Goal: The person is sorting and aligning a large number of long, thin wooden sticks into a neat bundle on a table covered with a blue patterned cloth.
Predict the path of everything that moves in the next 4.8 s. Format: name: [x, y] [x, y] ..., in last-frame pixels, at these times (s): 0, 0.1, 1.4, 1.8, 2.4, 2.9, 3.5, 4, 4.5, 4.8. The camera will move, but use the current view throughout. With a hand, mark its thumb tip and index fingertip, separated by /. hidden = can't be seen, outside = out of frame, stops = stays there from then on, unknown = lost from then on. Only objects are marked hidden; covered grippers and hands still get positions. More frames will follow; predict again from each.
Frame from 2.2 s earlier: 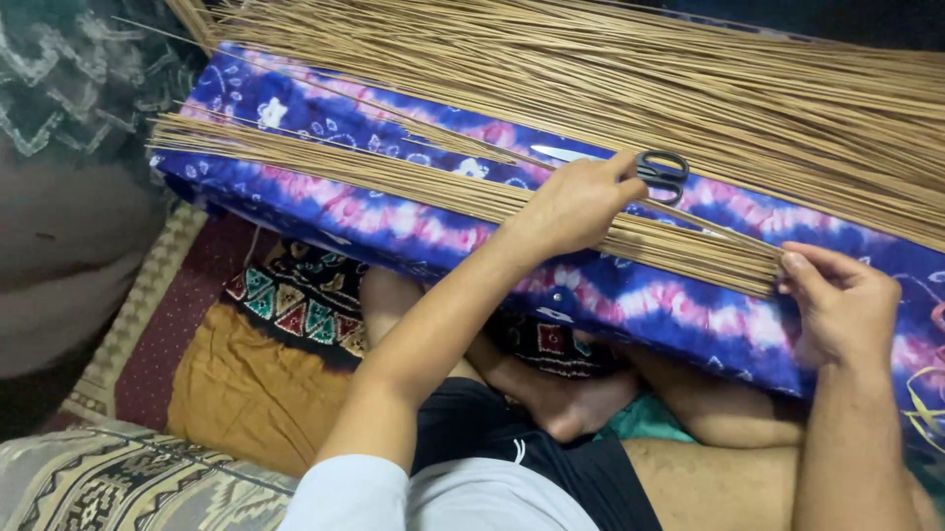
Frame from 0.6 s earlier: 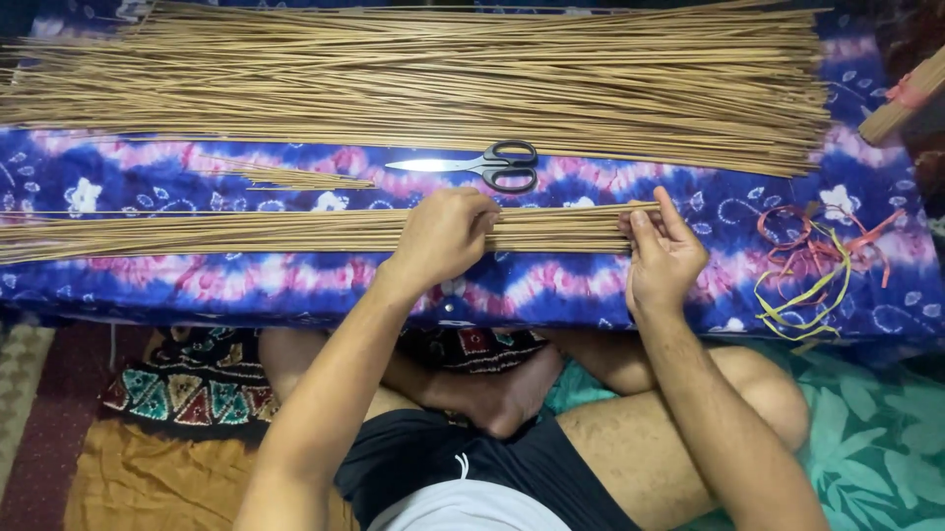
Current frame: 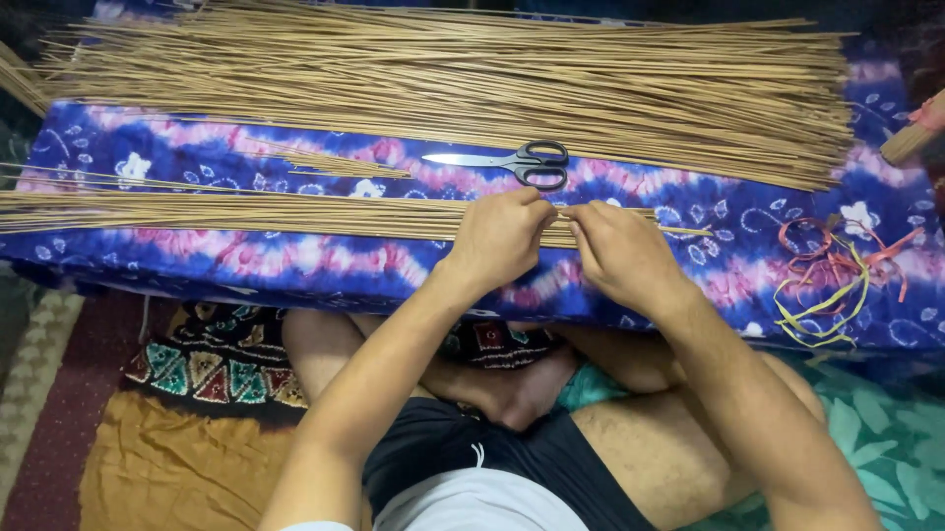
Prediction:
long thin wooden stick: [362, 198] [358, 200] [492, 214] [529, 224] [588, 244] [637, 282] [626, 296] [589, 305] [556, 320] [536, 314]
left hand: [544, 221]/[539, 227] [541, 223]/[538, 229] [488, 212]/[480, 212] [490, 215]/[481, 213] [521, 225]/[514, 219] [477, 203]/[471, 201] [490, 206]/[485, 171] [429, 167]/[435, 146] [412, 190]/[423, 177] [413, 192]/[424, 181]
right hand: [575, 230]/[570, 221] [566, 230]/[564, 224] [577, 242]/[576, 240] [583, 243]/[579, 242] [550, 242]/[546, 239] [579, 253]/[572, 253] [551, 236]/[537, 243] [549, 264]/[531, 263] [539, 165]/[540, 149] [534, 182]/[542, 163]

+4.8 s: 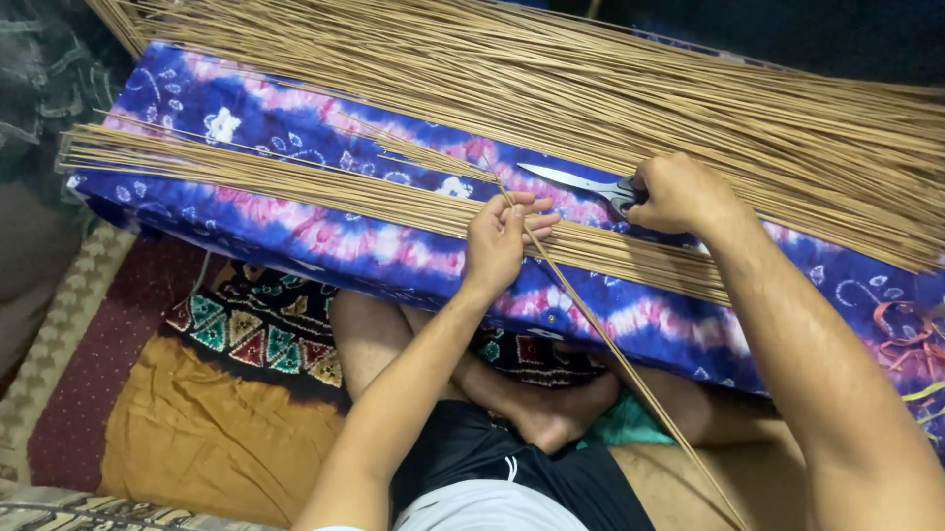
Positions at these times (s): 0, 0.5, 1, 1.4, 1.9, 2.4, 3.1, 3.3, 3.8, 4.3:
black-handled scissors: [610, 190] [599, 187] [578, 193] [551, 194] [560, 192] [593, 186] [616, 180] stops
long thin wooden stick: [620, 358] [609, 349] [604, 344] [605, 351] [610, 359] [623, 377] [676, 340] [708, 312] [704, 302] [710, 290]
left hand: [514, 207]/[527, 198] [521, 214]/[532, 198] [522, 213]/[533, 198] [517, 211]/[531, 200] [516, 220]/[532, 203] [513, 213]/[529, 203] [467, 148]/[476, 135] [421, 147]/[426, 130] [601, 259]/[599, 254] [534, 228]/[532, 227]
right hand: [635, 218]/[644, 199] [602, 218]/[660, 212] [583, 224]/[645, 214] [573, 221]/[608, 211] [577, 217]/[617, 200] [618, 205]/[630, 194] [623, 272]/[610, 294] [642, 273]/[634, 298] [626, 269]/[620, 276] [694, 288]/[686, 293]

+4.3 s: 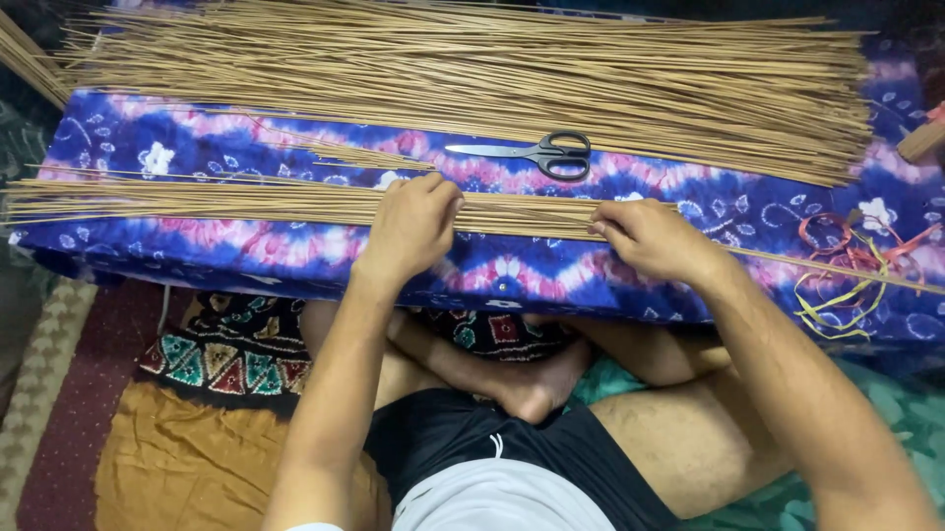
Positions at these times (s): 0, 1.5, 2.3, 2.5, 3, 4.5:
long thin wooden stick: [620, 232] [371, 180] [385, 175] [385, 174] [385, 174] hidden
left hand: [454, 206]/[452, 206] [464, 186]/[464, 189] [452, 187]/[449, 184] [451, 192]/[448, 188] [450, 194]/[442, 181] [488, 202]/[489, 183]
right hand: [604, 232]/[601, 239] [693, 203]/[689, 195] [679, 206]/[687, 193] [678, 206]/[686, 194] [673, 209]/[676, 197] [694, 191]/[689, 185]

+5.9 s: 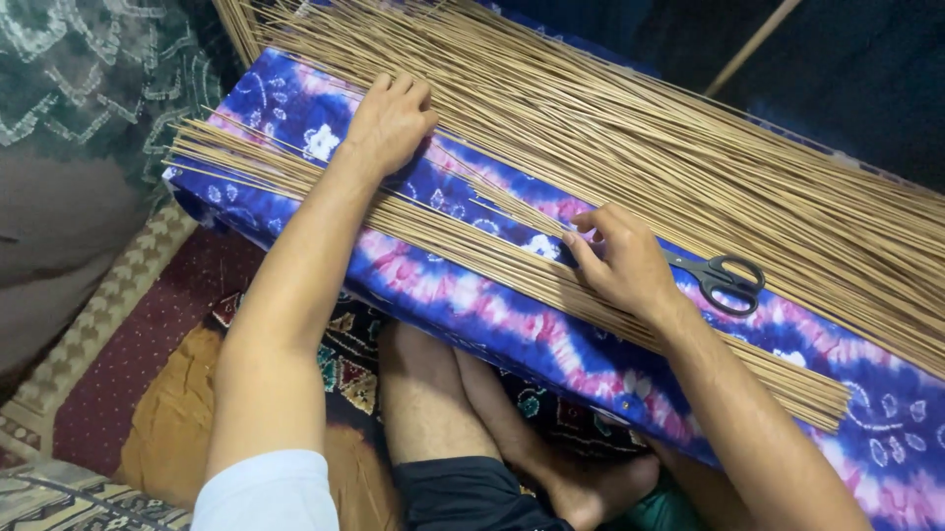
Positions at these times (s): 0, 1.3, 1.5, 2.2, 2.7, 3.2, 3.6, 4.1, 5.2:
long thin wooden stick: [569, 192] [637, 220] [675, 233] [680, 284] [579, 260] [530, 247] [544, 251] [569, 252] [568, 255]
left hand: [425, 123]/[421, 123] [598, 235]/[597, 227] [650, 245]/[673, 228] [653, 274]/[650, 279] [720, 317]/[709, 320] [681, 313]/[687, 307] [681, 316]/[683, 309] [689, 307]/[691, 308] [678, 318]/[684, 313]
right hand: [572, 239]/[578, 230] [698, 207]/[702, 204] [711, 234]/[712, 230] [839, 348]/[840, 341] [804, 364]/[804, 350] [871, 398]/[871, 381] [883, 409]/[881, 391] [876, 408]/[878, 397] [888, 414]/[888, 405]

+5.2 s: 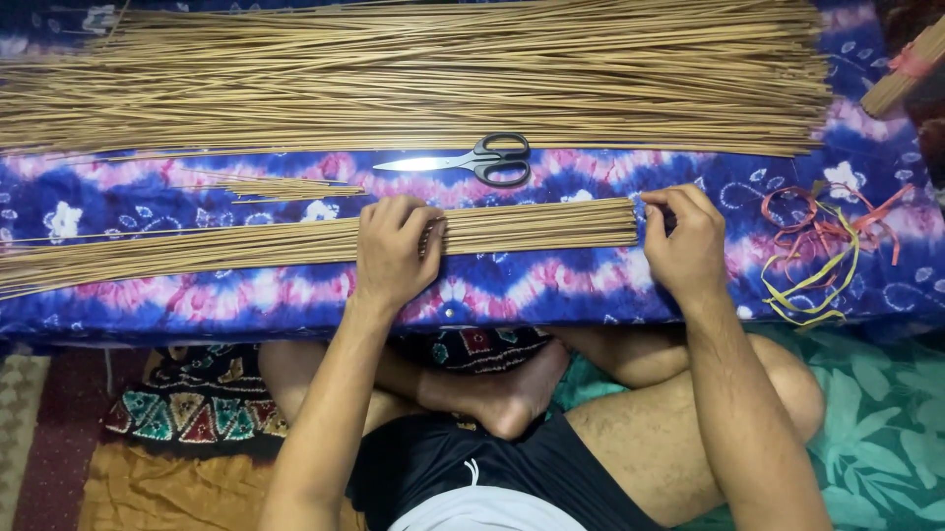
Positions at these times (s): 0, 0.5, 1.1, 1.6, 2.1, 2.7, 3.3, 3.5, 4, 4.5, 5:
long thin wooden stick: hidden hidden hidden hidden hidden hidden hidden hidden [396, 64] [470, 182] [437, 207]
left hand: [443, 224]/[442, 217] [444, 226]/[443, 220] [443, 225]/[442, 219] [443, 225]/[442, 219] [442, 224]/[441, 219] [446, 225]/[445, 221] [385, 107]/[384, 98] [360, 71]/[358, 52] [361, 69]/[357, 51] [399, 210]/[410, 202] [471, 215]/[478, 214]
right hand: [650, 210]/[642, 203] [643, 214]/[634, 201] [658, 217]/[647, 199] [665, 217]/[652, 200] [660, 226]/[645, 210] [659, 209]/[652, 198] [498, 118]/[503, 111] [488, 122]/[494, 118] [495, 108]/[499, 103] [530, 169]/[523, 161] [523, 213]/[518, 205]

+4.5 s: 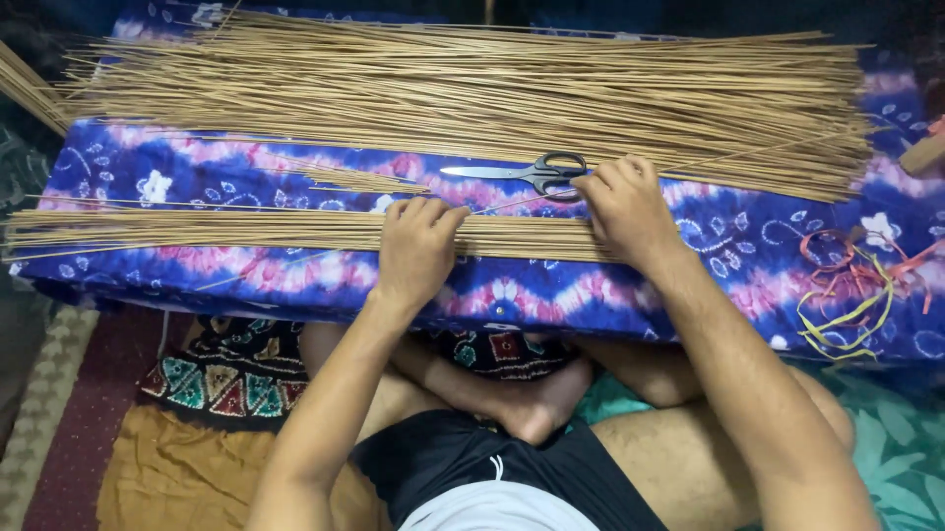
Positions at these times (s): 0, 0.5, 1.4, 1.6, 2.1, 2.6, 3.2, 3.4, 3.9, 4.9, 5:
long thin wooden stick: [524, 201] [491, 221] [367, 221] [340, 219] [349, 224] [373, 213] [369, 221] [368, 220] [367, 221] hidden hidden
left hand: [455, 220]/[467, 213] [525, 232]/[533, 231] [542, 236]/[535, 235] [513, 227]/[513, 223] [522, 231]/[521, 225] [513, 219]/[511, 219] [494, 231]/[489, 232] [492, 231]/[489, 234] stops
right hand: [581, 193]/[576, 185] [572, 235]/[568, 227] [597, 242]/[593, 232] [644, 241]/[638, 222] [661, 243]/[651, 226] [694, 240]/[690, 232] [682, 252]/[671, 243] [681, 253]/[667, 243] [680, 251]/[670, 234] stops

